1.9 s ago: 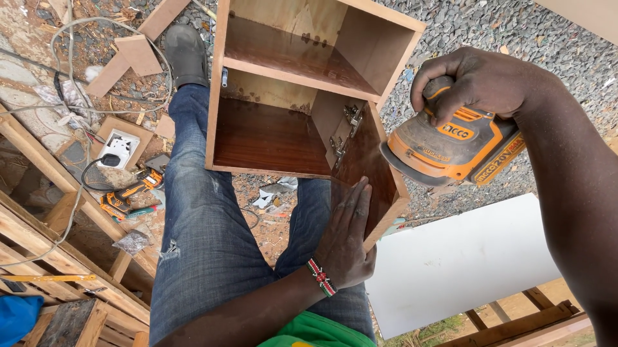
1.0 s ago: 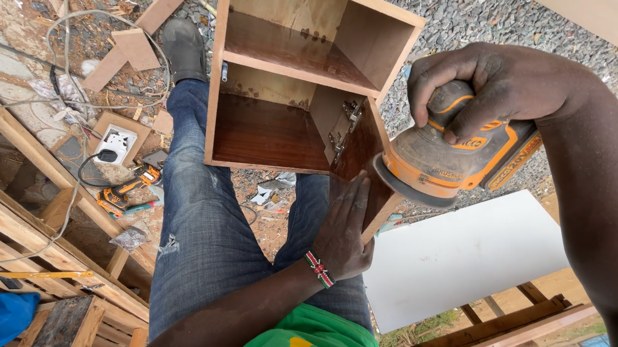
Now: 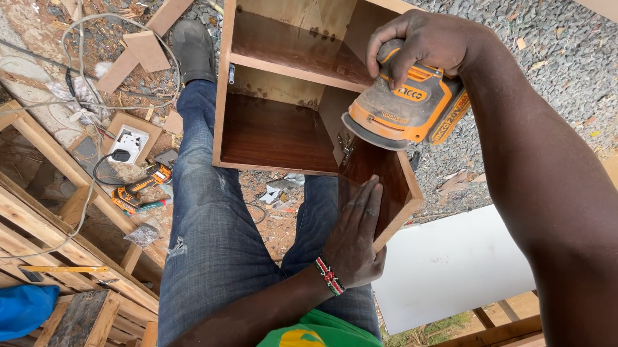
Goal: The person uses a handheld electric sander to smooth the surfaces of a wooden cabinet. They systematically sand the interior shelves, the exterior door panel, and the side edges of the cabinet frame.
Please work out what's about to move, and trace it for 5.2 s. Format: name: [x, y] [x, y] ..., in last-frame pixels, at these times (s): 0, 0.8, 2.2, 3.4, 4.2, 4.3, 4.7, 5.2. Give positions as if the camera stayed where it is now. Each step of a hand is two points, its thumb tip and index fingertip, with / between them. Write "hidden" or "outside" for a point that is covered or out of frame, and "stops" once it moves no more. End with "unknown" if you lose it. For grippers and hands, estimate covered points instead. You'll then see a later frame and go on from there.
orange cordless orbital sander: [404, 106] [424, 141] [415, 120] [404, 89] [441, 115] [443, 117] [450, 129] [460, 145]
small wooden cabinet with hinged door: [307, 87] [311, 82] [313, 80] [319, 76] [328, 83] stops
right hand: [389, 85]/[374, 74] [423, 129]/[395, 104] [409, 102]/[388, 88] [391, 69]/[383, 61] [428, 93]/[419, 85] [431, 98]/[421, 90] [436, 114]/[421, 104] [447, 134]/[422, 123]

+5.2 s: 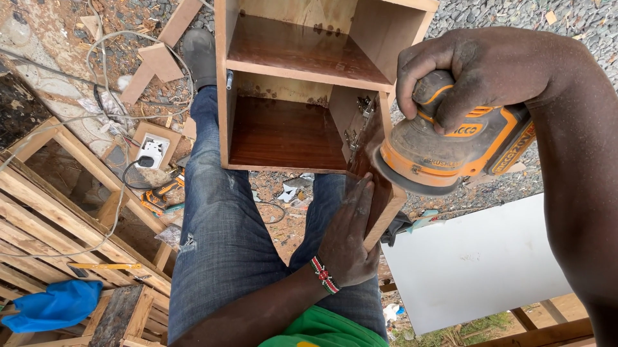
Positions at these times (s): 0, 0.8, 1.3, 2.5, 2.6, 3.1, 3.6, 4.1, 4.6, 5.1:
orange cordless orbital sander: [450, 141] [531, 236] [432, 315] [489, 265] [482, 272] [495, 261] [443, 299] [467, 276] [458, 281] [430, 309]
small wooden cabinet with hinged door: [309, 85] [303, 115] [318, 101] [315, 112] [315, 110] [318, 113] [319, 113] [317, 114] [313, 107] [319, 112]
left hand: [377, 236]/[370, 185] [388, 192]/[423, 162] [456, 155]/[429, 176] [454, 156]/[433, 177] [457, 150]/[426, 172] [452, 154]/[427, 172] [463, 152]/[432, 170] [464, 155]/[432, 174] [459, 154]/[449, 156] [459, 147]/[429, 164]
right hand: [435, 129]/[409, 120] [537, 224]/[551, 196] [445, 325]/[470, 318] [500, 275]/[532, 254] [495, 279]/[521, 262] [510, 269]/[540, 248] [453, 305]/[473, 290] [479, 287]/[502, 266] [470, 291]/[500, 267] [436, 312]/[459, 302]

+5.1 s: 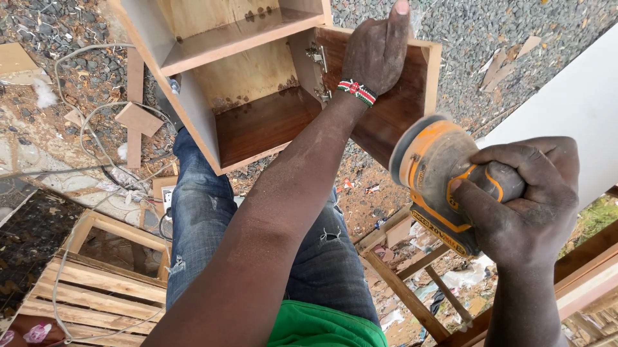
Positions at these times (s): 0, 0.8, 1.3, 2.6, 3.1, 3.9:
orange cordless orbital sander: [451, 183] [457, 215] [464, 199] [457, 203] [459, 200] [484, 132]
small wooden cabinet with hinged door: [259, 64] [272, 66] [271, 62] [266, 60] [273, 57] [266, 58]
left hand: [401, 13]/[393, 56] [383, 37]/[395, 3] [401, 18]/[395, 59] [404, 13]/[396, 58] [401, 13]/[405, 39] [398, 13]/[391, 51]
right hand: [459, 183]/[477, 159] [469, 224]/[481, 205] [476, 207]/[491, 187] [469, 210]/[481, 193] [470, 204]/[481, 190] [498, 146]/[511, 111]

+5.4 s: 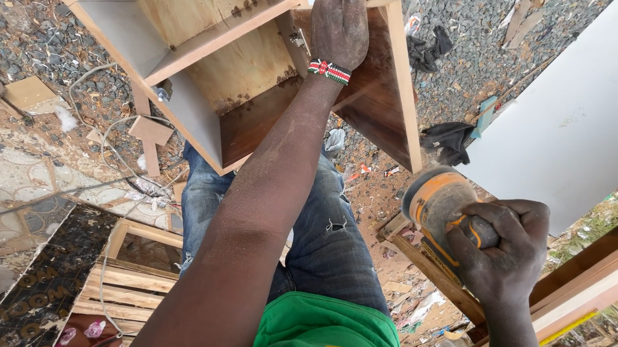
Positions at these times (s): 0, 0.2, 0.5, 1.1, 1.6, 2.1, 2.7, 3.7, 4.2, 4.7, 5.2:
orange cordless orbital sander: [447, 217] [438, 210] [445, 194] [456, 111] [448, 19] [380, 131] [353, 175] [332, 144] [347, 157] [360, 165] [373, 175]
small wooden cabinet with hinged door: hidden [244, 57] [242, 58] [234, 53] [232, 53] [307, 74] [355, 107] [370, 105] stops
right hand: [461, 230]/[468, 209] [449, 219]/[457, 204] [461, 204]/[468, 186] [473, 124]/[478, 88] [478, 6]/outside unknown

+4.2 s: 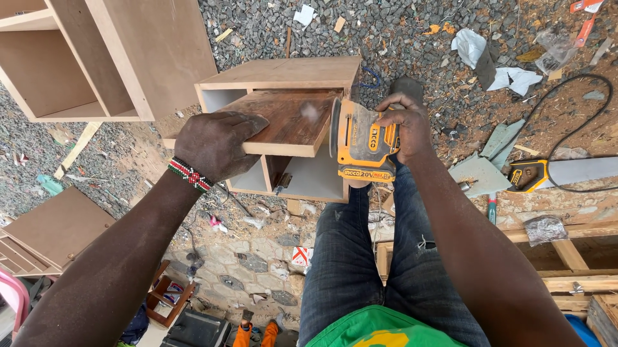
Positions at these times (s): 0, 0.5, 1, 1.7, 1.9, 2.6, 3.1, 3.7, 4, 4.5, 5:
orange cordless orbital sander: [364, 139] [364, 144] [365, 150] [365, 150] [367, 142] [363, 124] [363, 147] [359, 176] [364, 162] [363, 167] [364, 158]
small wooden cabinet with hinged door: [282, 127] [280, 130] [278, 132] [276, 134] [276, 134] [277, 129] [276, 130] [272, 134] [272, 135] [270, 137] [268, 139]
right hand: [376, 114]/[377, 106] [379, 118]/[379, 108] [379, 135]/[380, 117] [376, 134]/[383, 112] [386, 130]/[394, 102] [380, 110]/[383, 93] [376, 135]/[377, 117] [374, 169]/[379, 143] [375, 154]/[382, 133] [373, 158]/[382, 149] [376, 153]/[381, 128]

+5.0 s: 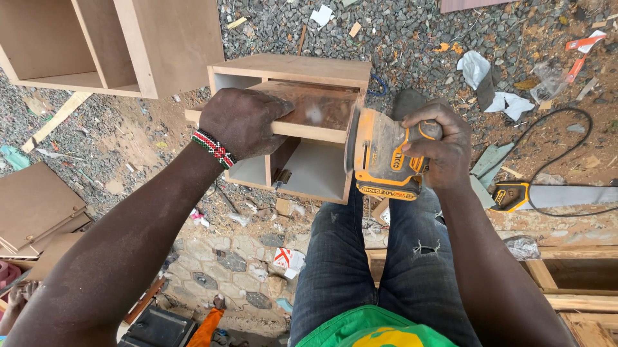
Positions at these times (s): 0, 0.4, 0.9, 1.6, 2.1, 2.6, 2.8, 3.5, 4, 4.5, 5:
orange cordless orbital sander: [388, 154] [389, 149] [391, 151] [387, 163] [384, 152] [382, 126] [381, 128] [387, 144] [357, 159] [381, 123] [390, 122]
small wooden cabinet with hinged door: [290, 126] [291, 125] [295, 127] [293, 123] [295, 121] [298, 116] [296, 115] [296, 111] [291, 107] [294, 109] [298, 114]
right hand: [403, 149]/[408, 126] [401, 141]/[408, 122] [401, 137]/[406, 114] [401, 152]/[408, 126] [399, 140]/[404, 122] [397, 108]/[396, 97] [397, 105]/[394, 96] [404, 124]/[402, 112] [363, 138]/[363, 131] [399, 107]/[397, 98] [407, 105]/[405, 91]

